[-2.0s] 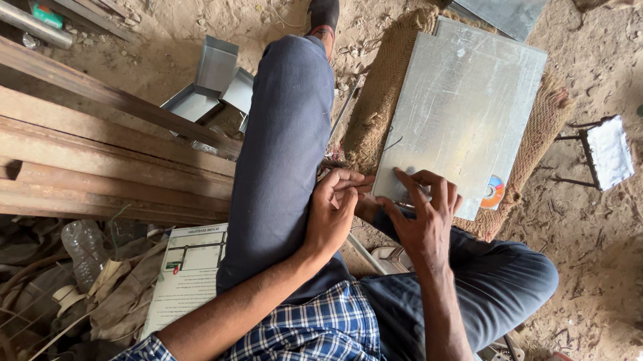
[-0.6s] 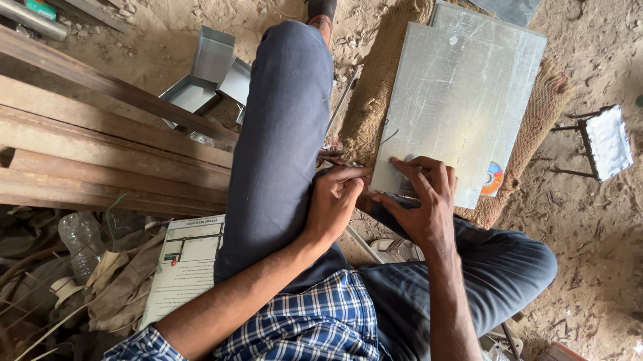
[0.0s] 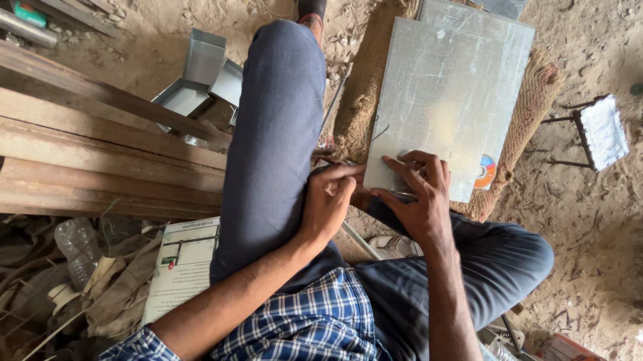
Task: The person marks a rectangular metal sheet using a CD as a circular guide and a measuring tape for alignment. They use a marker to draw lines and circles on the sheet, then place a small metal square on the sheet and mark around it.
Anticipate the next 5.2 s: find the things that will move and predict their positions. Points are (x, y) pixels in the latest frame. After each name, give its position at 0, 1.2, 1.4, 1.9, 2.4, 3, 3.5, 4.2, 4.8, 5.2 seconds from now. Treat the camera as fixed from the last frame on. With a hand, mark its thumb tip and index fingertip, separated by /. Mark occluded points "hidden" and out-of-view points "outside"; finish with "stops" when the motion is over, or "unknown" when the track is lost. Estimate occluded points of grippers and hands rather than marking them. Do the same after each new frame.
orange and blue CD piece: (483, 171) (483, 171) (485, 172) (489, 174) (481, 184) (523, 192) (416, 176) (402, 195) (407, 167) (397, 218)
left hand: (353, 179)/(366, 168) (382, 176)/(367, 187) (380, 177)/(364, 188) (380, 176)/(365, 186) (374, 177)/(362, 181) (373, 177)/(359, 188) (377, 179)/(375, 186) (376, 181)/(371, 192) (379, 179)/(380, 183) (378, 176)/(372, 186)
right hand: (374, 196)/(388, 159) (376, 202)/(386, 167) (459, 164)/(464, 144) (479, 183)/(498, 151) (479, 192)/(497, 184) (509, 192)/(528, 188) (408, 165)/(412, 169) (391, 185)/(394, 204) (402, 158)/(402, 172) (395, 203)/(395, 211)

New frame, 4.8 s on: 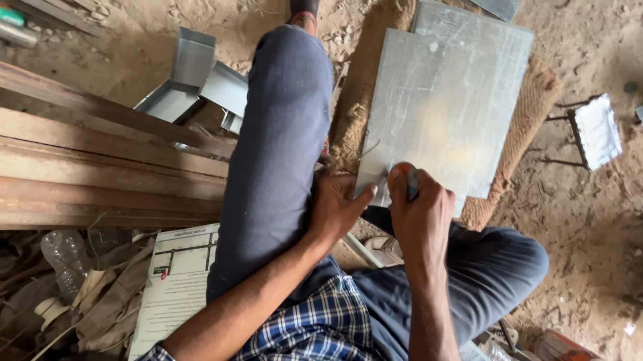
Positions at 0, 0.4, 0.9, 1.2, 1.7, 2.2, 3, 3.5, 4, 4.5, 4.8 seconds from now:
rectangular galvanized metal sheet: (425, 121) (426, 126) (422, 122) (425, 123) (423, 122) (427, 123) (419, 130) (427, 144) (423, 146) stops
small metal square template: (371, 190) (371, 191) (371, 191) (373, 191) (373, 186) (375, 188) (352, 167) (370, 91) (358, 104) (355, 110) (354, 112)
orange and blue CD piece: (403, 179) (394, 231) (404, 179) (380, 241) (405, 179) (400, 233) (530, 248) (515, 234) (409, 125) (392, 117) (388, 120)
left hand: (375, 189)/(375, 192) (374, 186)/(368, 196) (373, 189)/(367, 201) (376, 186)/(367, 198) (375, 188)/(368, 197) (380, 183)/(362, 196) (361, 163)/(357, 164) (379, 99)/(382, 87) (365, 107)/(369, 84) (358, 114)/(346, 90) (360, 116)/(360, 99)
right hand: (398, 170)/(398, 183) (391, 216)/(391, 223) (397, 172)/(397, 180) (374, 225)/(386, 240) (398, 170)/(400, 182) (394, 230)/(390, 226) (540, 237)/(529, 234) (518, 223)/(510, 217) (405, 131)/(402, 137) (389, 119)/(389, 133) (383, 126)/(385, 140)

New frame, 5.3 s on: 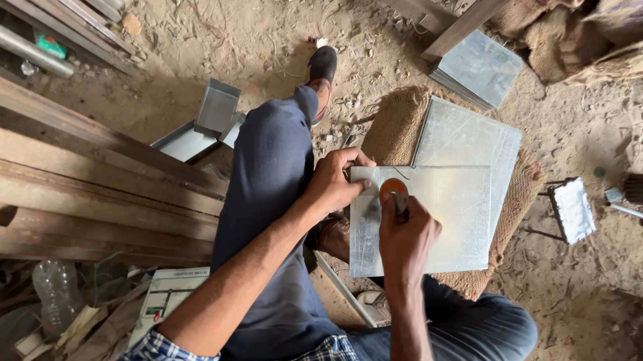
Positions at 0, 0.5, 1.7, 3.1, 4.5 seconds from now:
small metal square template: (365, 180) (365, 179) (366, 181) (364, 180) (377, 188)
orange and blue CD piece: (394, 196) (395, 179) (395, 171) (394, 172) (452, 258)
left hand: (372, 183)/(369, 172) (370, 180)/(370, 170) (373, 183)/(371, 174) (371, 182)/(368, 169) (376, 129)/(376, 127)
right hand: (389, 191)/(389, 211) (386, 181)/(390, 203) (390, 176)/(392, 191) (393, 172)/(399, 177) (450, 251)/(443, 268)

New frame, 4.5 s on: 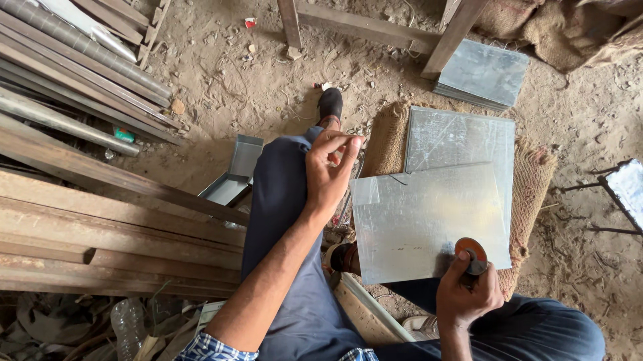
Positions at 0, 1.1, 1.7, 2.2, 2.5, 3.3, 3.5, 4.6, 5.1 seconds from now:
left hand: (359, 141)/(361, 141) (337, 138)/(349, 149) (373, 149)/(364, 156) (351, 138)/(350, 143) (361, 143)/(362, 141) (319, 135)/(355, 111) (291, 133)/(382, 118) (291, 183)/(280, 116) (298, 190)/(274, 138)

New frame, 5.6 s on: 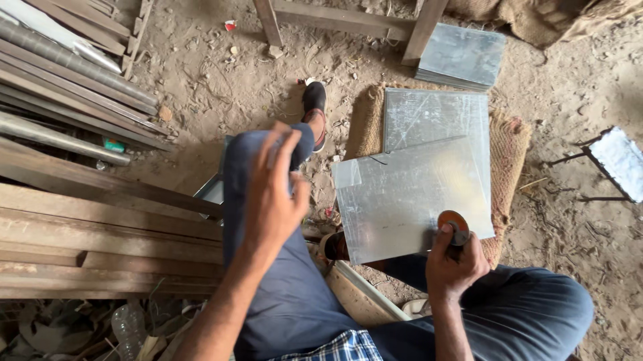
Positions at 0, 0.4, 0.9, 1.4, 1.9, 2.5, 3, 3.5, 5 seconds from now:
rectangular galvanized metal sheet: (411, 199) (411, 199) (411, 199) (401, 187) stops
small metal square template: (347, 173) (330, 169) (332, 234) (317, 210) (313, 217) (328, 220) (339, 221) stops
orange and blue CD piece: (453, 228) (453, 226) (450, 235) (450, 247) (426, 231) stops
left hand: (302, 171)/(290, 133) (326, 164)/(324, 165) (327, 221)/(333, 223) (316, 197)/(317, 205) (314, 219)/(318, 210) (323, 222)/(315, 207) (331, 223)/(327, 207) (329, 222)/(327, 217) (320, 207)/(325, 215)
right hand: (450, 224)/(451, 238) (450, 221)/(452, 237) (449, 230)/(450, 232) (444, 244)/(441, 236) (424, 225)/(426, 219) stops

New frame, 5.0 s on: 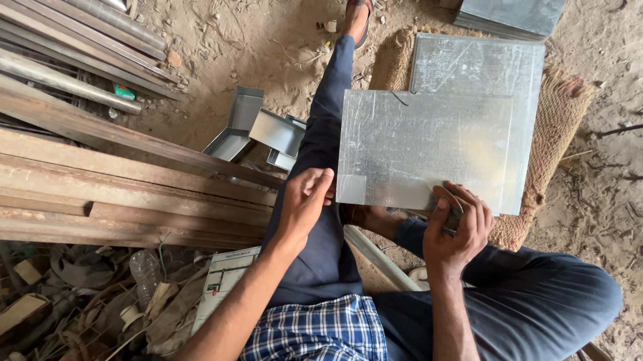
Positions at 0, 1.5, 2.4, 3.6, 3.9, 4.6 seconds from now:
small metal square template: (351, 189) (361, 201) (364, 200) stops
orange and blue CD piece: (449, 204) (385, 182) (390, 182) (383, 183) (385, 205) (383, 205)
left hand: (331, 171)/(336, 179) (366, 195)/(358, 201) (368, 196)/(358, 203) (365, 195)/(363, 197) (367, 196)/(362, 198) (371, 197)/(362, 203)
right hand: (446, 198)/(444, 193) (374, 179)/(386, 190) (386, 178)/(393, 191) (374, 183)/(387, 196) (375, 195)/(388, 207) (373, 191)/(384, 200)

